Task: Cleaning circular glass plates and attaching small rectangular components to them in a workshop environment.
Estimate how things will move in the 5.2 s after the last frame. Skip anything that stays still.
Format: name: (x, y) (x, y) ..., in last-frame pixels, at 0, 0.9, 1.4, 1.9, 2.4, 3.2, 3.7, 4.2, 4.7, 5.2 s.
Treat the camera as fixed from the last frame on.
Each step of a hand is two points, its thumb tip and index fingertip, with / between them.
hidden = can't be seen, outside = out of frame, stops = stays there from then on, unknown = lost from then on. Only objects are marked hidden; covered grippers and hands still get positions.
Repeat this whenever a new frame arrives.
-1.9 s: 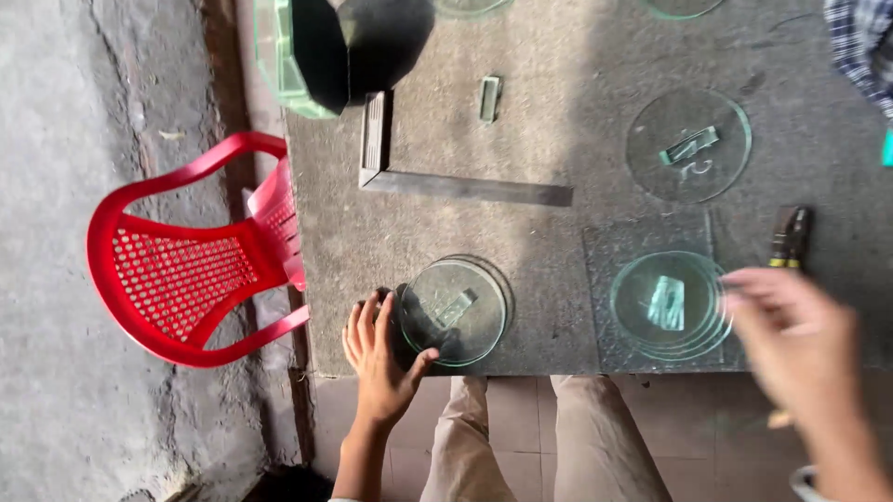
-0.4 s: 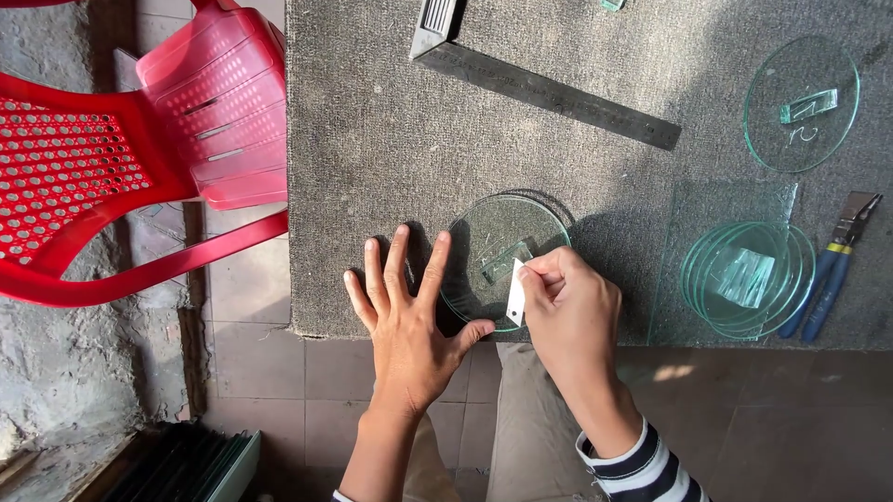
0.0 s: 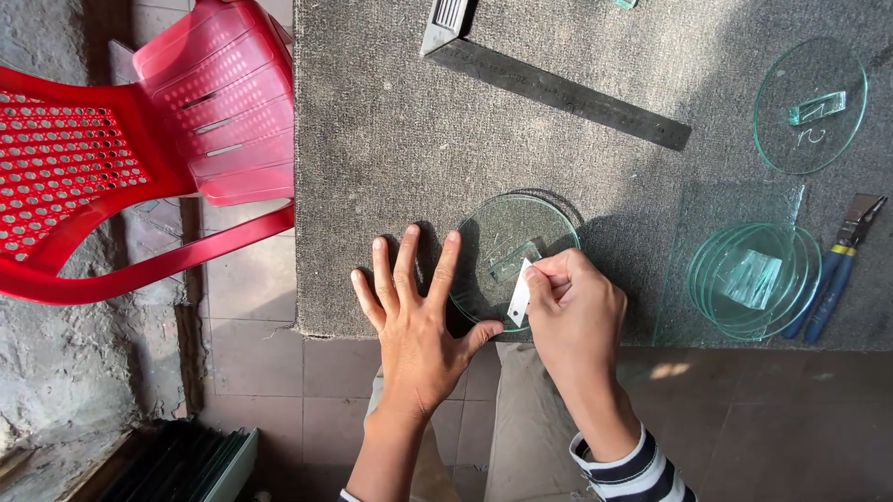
flat metal scraper blade: (520, 291) (544, 279) (532, 278) (525, 260) hidden hidden hidden hidden hidden (555, 253)
left hand: (506, 334)/(453, 234) (509, 333)/(454, 234) (508, 333)/(458, 233) (507, 334)/(458, 233) (507, 333)/(457, 234) (504, 332)/(453, 235) (507, 330)/(457, 234) (511, 319)/(459, 232) (509, 315)/(459, 230) (500, 279)/(509, 254)
right hand: (534, 274)/(534, 274) (551, 268)/(548, 270) (535, 265)/(535, 271) (535, 262)/(537, 275) (532, 261)/(531, 268) (510, 260)/(523, 266) (513, 259)/(522, 261) (521, 252)/(526, 252) (520, 246)/(520, 251) (566, 242)/(564, 251)

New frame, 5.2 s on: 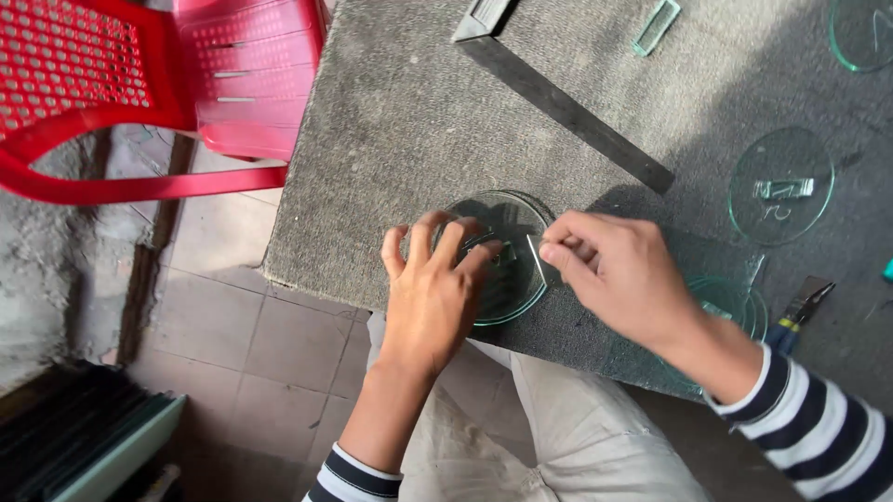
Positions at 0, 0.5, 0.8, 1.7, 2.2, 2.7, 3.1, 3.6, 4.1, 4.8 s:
round glass plate with attached glass block: (491, 258) (511, 244) (518, 242) (503, 247) (503, 247) (503, 247) (506, 255) (617, 342) hidden hidden
flat metal scraper blade: (536, 259) (523, 250) (528, 253) (598, 251) (598, 251) (598, 251) (598, 251) (598, 251) hidden hidden
left hand: (479, 272)/(493, 250) (489, 260)/(489, 271) (472, 280)/(482, 283) (528, 368)/(522, 367) (560, 452)/(541, 455) (421, 427)/(407, 431) (438, 280)/(427, 236) (473, 317)/(479, 237) unknown
right hand: (549, 246)/(545, 254) (552, 236)/(547, 245) (554, 235)/(551, 248) (565, 374)/(551, 380) (541, 445)/(534, 453) (490, 439)/(506, 454) (525, 304)/(540, 276) (606, 387)/(613, 320) outside unknown

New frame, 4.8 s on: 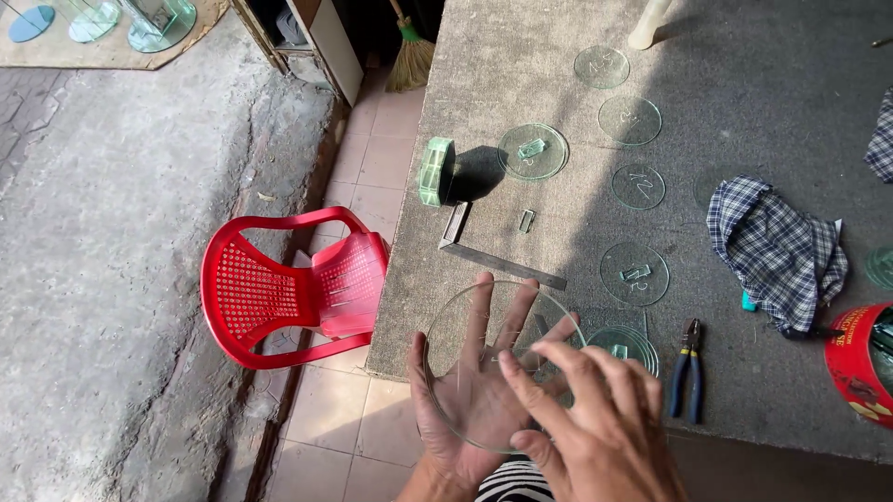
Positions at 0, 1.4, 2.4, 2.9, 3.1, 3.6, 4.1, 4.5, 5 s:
round glass plate with attached glass block: (502, 365) (504, 396) (512, 391) (530, 392) (533, 396) (530, 423) (564, 365) (543, 378) (505, 355)
left hand: (419, 338)/(489, 279) (414, 365)/(494, 288) (429, 350)/(494, 300) (439, 342)/(498, 329) (442, 349)/(503, 319) (438, 367)/(509, 320) (500, 380)/(508, 345) (470, 386)/(484, 347) (469, 367)/(468, 348)
right hand: (515, 442)/(501, 362) outside/(517, 401) (542, 469)/(585, 358) (590, 454)/(586, 346) (568, 479)/(583, 359) (546, 498)/(566, 398) (628, 358)/(588, 352) (618, 369)/(570, 363) (557, 360)/(546, 339)

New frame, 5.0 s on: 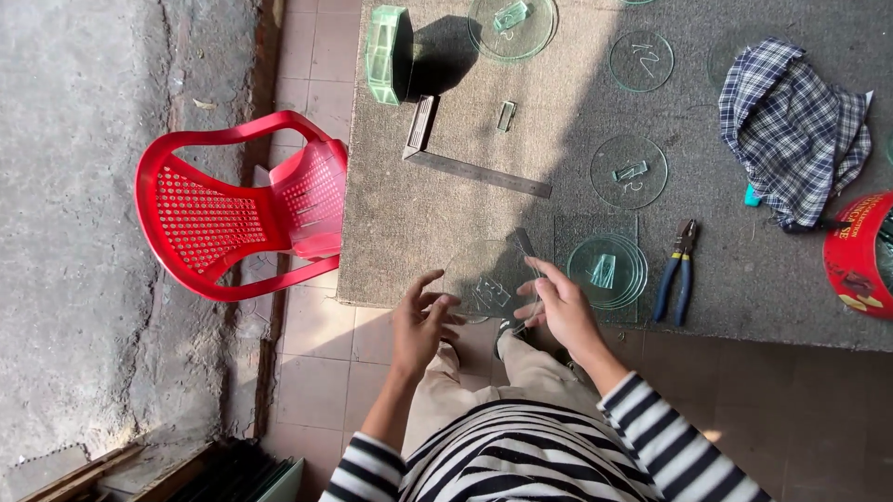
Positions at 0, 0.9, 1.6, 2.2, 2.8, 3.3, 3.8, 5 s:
round glass plate with attached glass block: (484, 283) (481, 268) stops
left hand: (446, 296)/(445, 275) (433, 282)/(435, 274) (440, 267)/(439, 267) (437, 256)/(437, 263) (436, 255)/(435, 261) (461, 241)/(462, 229) (468, 236)/(472, 230) (467, 234)/(473, 228)
right hand: (541, 281)/(531, 258) (528, 280)/(523, 274) (520, 272)/(520, 275) (529, 271)/(520, 273) (533, 272)/(523, 272) (528, 260)/(518, 250) (505, 242)/(483, 235) (512, 300)/(514, 280)

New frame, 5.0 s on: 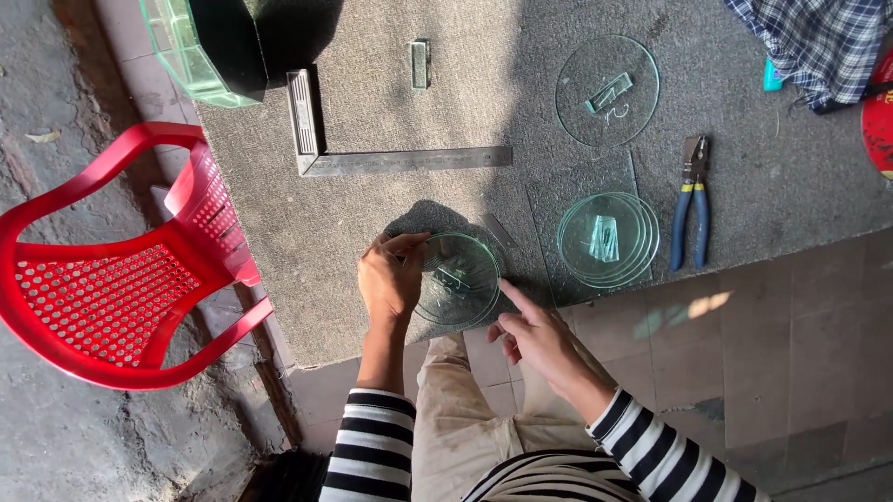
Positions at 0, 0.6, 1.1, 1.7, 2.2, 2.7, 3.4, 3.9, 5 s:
round glass plate with attached glass block: (452, 279) (459, 279) (460, 279) (460, 279) (460, 279) (459, 275) (461, 276) (454, 279) (423, 286)
small rectangular glass block: (420, 64) (420, 64) (420, 64) (420, 64) (420, 64) (420, 64) (441, 122) (455, 213) (419, 243)
left hand: (425, 249)/(430, 238) (426, 249)/(431, 236) (426, 249)/(430, 238) (425, 249)/(428, 239) (424, 280)/(409, 251) (495, 318)/(450, 245) (493, 323)/(456, 245) (441, 282)/(395, 257) (400, 280)/(404, 263)
right hand: (506, 318)/(500, 284) (508, 313)/(501, 293) (520, 297)/(503, 287) (520, 269)/(512, 262) (504, 244)/(506, 234) (483, 165)/(471, 152) (457, 123)/(467, 146) (467, 216)/(461, 208) (416, 243)/(416, 243)

